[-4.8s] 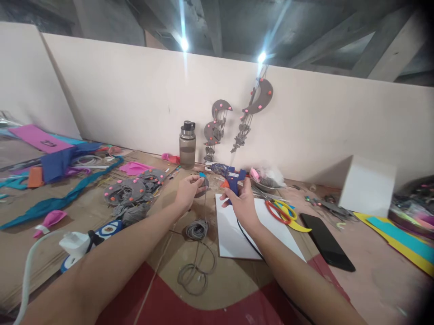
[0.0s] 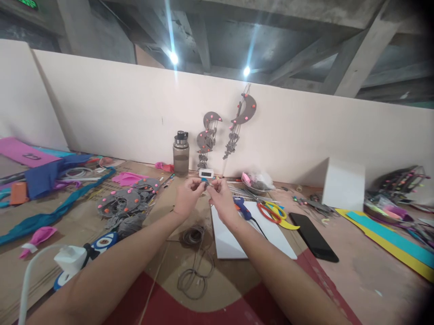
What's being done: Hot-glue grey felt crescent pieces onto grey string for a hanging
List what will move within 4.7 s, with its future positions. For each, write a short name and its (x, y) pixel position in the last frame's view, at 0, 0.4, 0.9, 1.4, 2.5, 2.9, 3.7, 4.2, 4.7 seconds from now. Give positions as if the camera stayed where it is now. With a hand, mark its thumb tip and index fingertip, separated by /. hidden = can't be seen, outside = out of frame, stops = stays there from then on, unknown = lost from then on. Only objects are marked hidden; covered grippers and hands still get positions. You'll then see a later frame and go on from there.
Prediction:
grey felt crescent with blue tip: (204, 185) (207, 191) (207, 191) (208, 192) (206, 198) (202, 205) stops
left hand: (207, 184)/(204, 184) (208, 185)/(206, 186) (208, 185)/(204, 188) (210, 187)/(205, 190) (210, 193)/(208, 195) (190, 180)/(191, 185) unknown
right hand: (207, 187)/(211, 185) (215, 186)/(214, 188) (215, 187)/(213, 189) (213, 188)/(212, 190) (213, 196)/(212, 197) (213, 195)/(213, 198) stops

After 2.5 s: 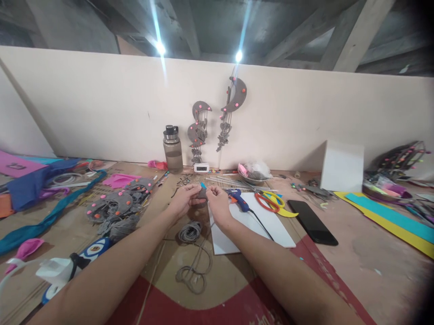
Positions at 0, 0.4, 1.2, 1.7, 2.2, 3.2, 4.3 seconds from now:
grey felt crescent with blue tip: (200, 194) (197, 201) (198, 202) (197, 203) (199, 202) (205, 194) (204, 187)
left hand: (204, 188)/(202, 190) (182, 176)/(184, 181) unknown

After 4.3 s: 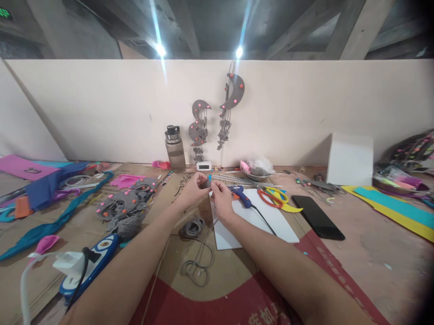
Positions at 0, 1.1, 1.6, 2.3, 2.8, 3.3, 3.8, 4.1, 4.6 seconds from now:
blue hot glue gun: (241, 195) (241, 195) (241, 195) (241, 195) (231, 190) (227, 186) (221, 181) stops
grey felt crescent with blue tip: (205, 184) (206, 185) (209, 186) (197, 181) (192, 180) (193, 180) (198, 181) stops
left hand: (211, 189)/(206, 181) (211, 185)/(210, 179) (213, 182)/(210, 181) (198, 172)/(196, 173) (193, 170)/(191, 172) (194, 170)/(193, 171) (198, 172)/(196, 173) (201, 172)/(199, 173) (202, 174)/(200, 174)
right hand: (211, 183)/(211, 186) (212, 183)/(211, 183) (214, 181)/(212, 183) (201, 188)/(200, 190) (230, 190)/(234, 187) unknown

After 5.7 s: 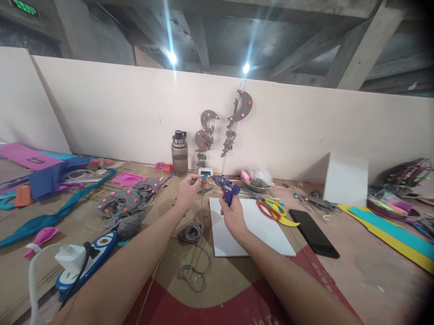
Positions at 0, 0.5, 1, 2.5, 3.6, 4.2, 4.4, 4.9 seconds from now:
blue hot glue gun: (227, 189) (233, 190) (230, 199) (241, 206) stops
left hand: (204, 178)/(203, 178) (204, 177)/(203, 177) (200, 175)/(199, 175) (207, 177)/(206, 178) (209, 179)/(205, 180) (211, 182)/(209, 180) stops
right hand: (221, 198)/(224, 195) (229, 200)/(233, 198) (231, 196)/(237, 195) (213, 181)/(211, 182) (214, 180)/(212, 182) (217, 179)/(215, 181) (217, 178)/(214, 181) (213, 181)/(209, 181)

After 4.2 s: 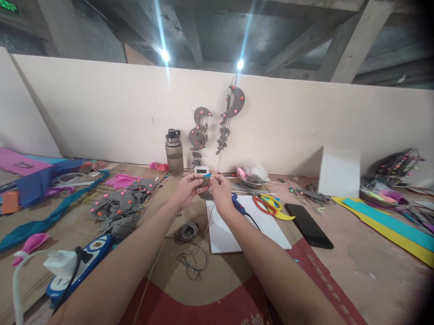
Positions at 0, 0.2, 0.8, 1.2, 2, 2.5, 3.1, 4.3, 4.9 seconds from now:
grey felt crescent with blue tip: (204, 183) (204, 183) (203, 183) (204, 186) (206, 183) (202, 184) (187, 186) (203, 187) (212, 185)
left hand: (206, 180)/(203, 179) (206, 178)/(202, 177) (207, 181)/(202, 178) (207, 177)/(205, 178) (210, 179)/(209, 179) (202, 178)/(201, 179) (186, 176)/(185, 178) (201, 178)/(200, 177) (212, 179)/(214, 180)
right hand: (211, 177)/(209, 179) (211, 176)/(209, 179) (207, 179)/(204, 179) (208, 179)/(207, 180) (212, 178)/(212, 179) (209, 180)/(208, 181) (198, 196)/(194, 202) (222, 192)/(218, 191) (218, 179)/(217, 181)

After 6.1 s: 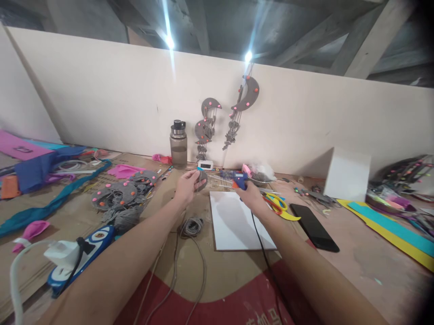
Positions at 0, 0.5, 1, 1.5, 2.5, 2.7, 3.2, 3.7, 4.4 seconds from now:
blue hot glue gun: hidden (228, 177) (220, 182) (220, 182) (220, 184) (219, 183) (220, 184) (229, 178) (239, 192)
left hand: (201, 170)/(200, 173) (198, 172)/(196, 174) (203, 173)/(200, 175) (204, 174)/(201, 174) (204, 173)/(201, 174) (204, 173)/(202, 174) (203, 173)/(201, 174) (200, 172)/(197, 174) (210, 177)/(215, 174)

